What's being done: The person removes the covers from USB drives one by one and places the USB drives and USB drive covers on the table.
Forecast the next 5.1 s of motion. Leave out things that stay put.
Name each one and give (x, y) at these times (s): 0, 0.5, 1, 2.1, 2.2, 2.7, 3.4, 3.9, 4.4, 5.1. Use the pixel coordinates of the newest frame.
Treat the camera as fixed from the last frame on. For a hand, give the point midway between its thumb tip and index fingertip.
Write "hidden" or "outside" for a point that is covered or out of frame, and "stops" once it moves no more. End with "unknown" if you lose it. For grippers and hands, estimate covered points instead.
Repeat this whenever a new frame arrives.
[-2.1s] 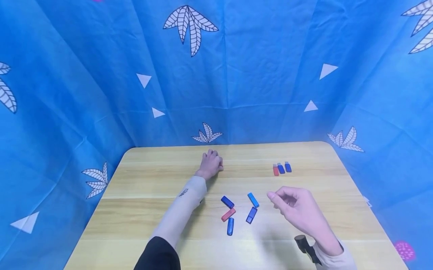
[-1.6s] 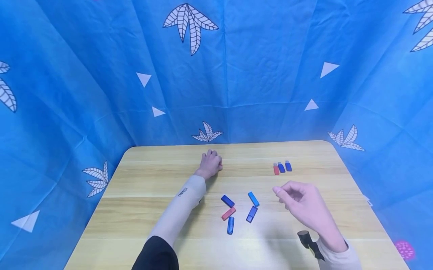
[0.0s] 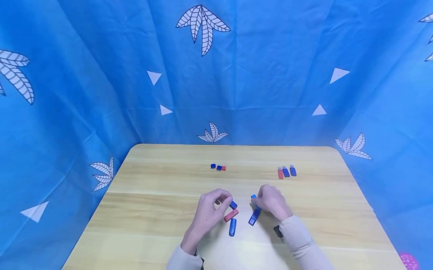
light blue USB drive: (254, 198) (256, 199) (259, 187) (245, 201) (245, 200) (246, 200) (274, 174) (285, 163) (279, 166) (274, 173)
light blue USB cap: (253, 197) (253, 197) (258, 183) (241, 199) (241, 198) (243, 197) (215, 186) (198, 179) (210, 185) (214, 190)
left hand: (230, 200) (233, 209) (234, 205) (241, 197) (241, 197) (242, 196) (200, 174) (198, 180) (210, 186) (216, 192)
right hand: (254, 202) (256, 208) (257, 194) (239, 210) (240, 211) (243, 210) (270, 185) (283, 170) (277, 175) (274, 181)

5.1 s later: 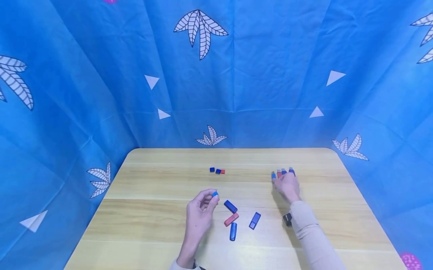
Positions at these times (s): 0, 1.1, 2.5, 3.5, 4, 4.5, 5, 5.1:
light blue USB cap: (214, 194) (223, 184) hidden hidden hidden (231, 173) stops
left hand: (216, 195) (222, 185) (227, 175) (227, 167) (224, 166) (224, 162) (224, 180) (225, 185)
right hand: (274, 183) (277, 176) (284, 183) (288, 187) (288, 188) (284, 188) (264, 196) (259, 200)

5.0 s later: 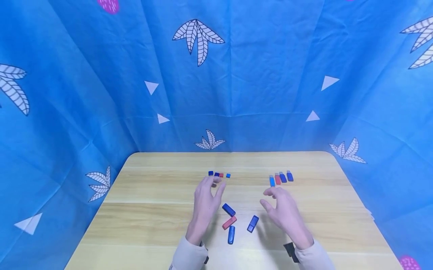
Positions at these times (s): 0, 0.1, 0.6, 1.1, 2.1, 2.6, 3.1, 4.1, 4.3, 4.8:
dark blue rectangular USB drive: (253, 224) (253, 224) (253, 224) (257, 225) (255, 190) (252, 189) (244, 199) (258, 200) (266, 185) (268, 176)
dark blue square USB cap: (250, 229) (250, 229) (250, 230) (250, 225) (253, 183) (251, 183) (238, 193) (199, 174) (209, 181) (216, 184)
left hand: (221, 183) (222, 188) (225, 201) (226, 203) (233, 198) (241, 190) (242, 194) (203, 175) (211, 179) (217, 185)
right hand: (261, 199) (256, 203) (251, 227) (253, 229) (252, 199) (249, 199) (239, 208) (258, 209) (264, 193) (268, 184)

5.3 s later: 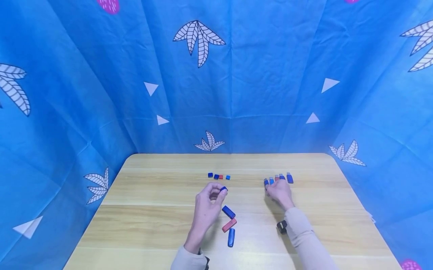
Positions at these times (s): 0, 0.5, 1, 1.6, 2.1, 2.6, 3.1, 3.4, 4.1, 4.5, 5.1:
dark blue square USB cap: (224, 188) (226, 191) (231, 192) (235, 175) (237, 177) (236, 180) (236, 178) (234, 177) (230, 178) stops
left hand: (223, 191) (225, 193) (230, 192) (233, 175) (233, 177) (233, 179) (237, 185) (235, 186) (226, 179) (215, 199) (207, 211)
right hand: (266, 192) (264, 191) (268, 187) (280, 179) (272, 194) (269, 198) (268, 202) (267, 204) (262, 202) (243, 209) (228, 216)

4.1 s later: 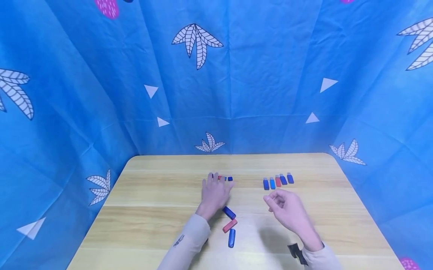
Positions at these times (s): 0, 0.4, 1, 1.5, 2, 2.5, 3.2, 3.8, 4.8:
blue rounded USB drive: (231, 238) (231, 238) (231, 238) (233, 240) (236, 214) (241, 191) (238, 199) (237, 206) (253, 202)
left hand: (226, 180) (215, 199) (208, 212) (210, 213) (217, 212) (233, 195) (237, 198) (234, 201) unknown
right hand: (262, 202) (243, 209) (228, 216) (227, 235) (231, 218) (236, 194) (235, 206) (232, 214) (251, 207)

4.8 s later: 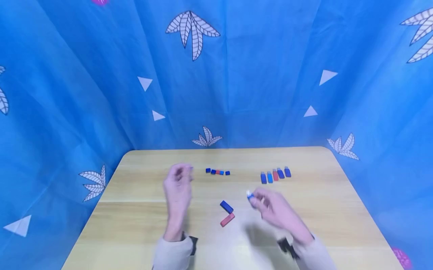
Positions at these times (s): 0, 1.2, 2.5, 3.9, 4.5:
blue rounded USB drive: (251, 197) (258, 177) stops
blue rounded USB cap: hidden (221, 183) (237, 172) (230, 173) (228, 173)
right hand: (249, 202) (258, 185) (261, 190) (256, 199) (247, 200)

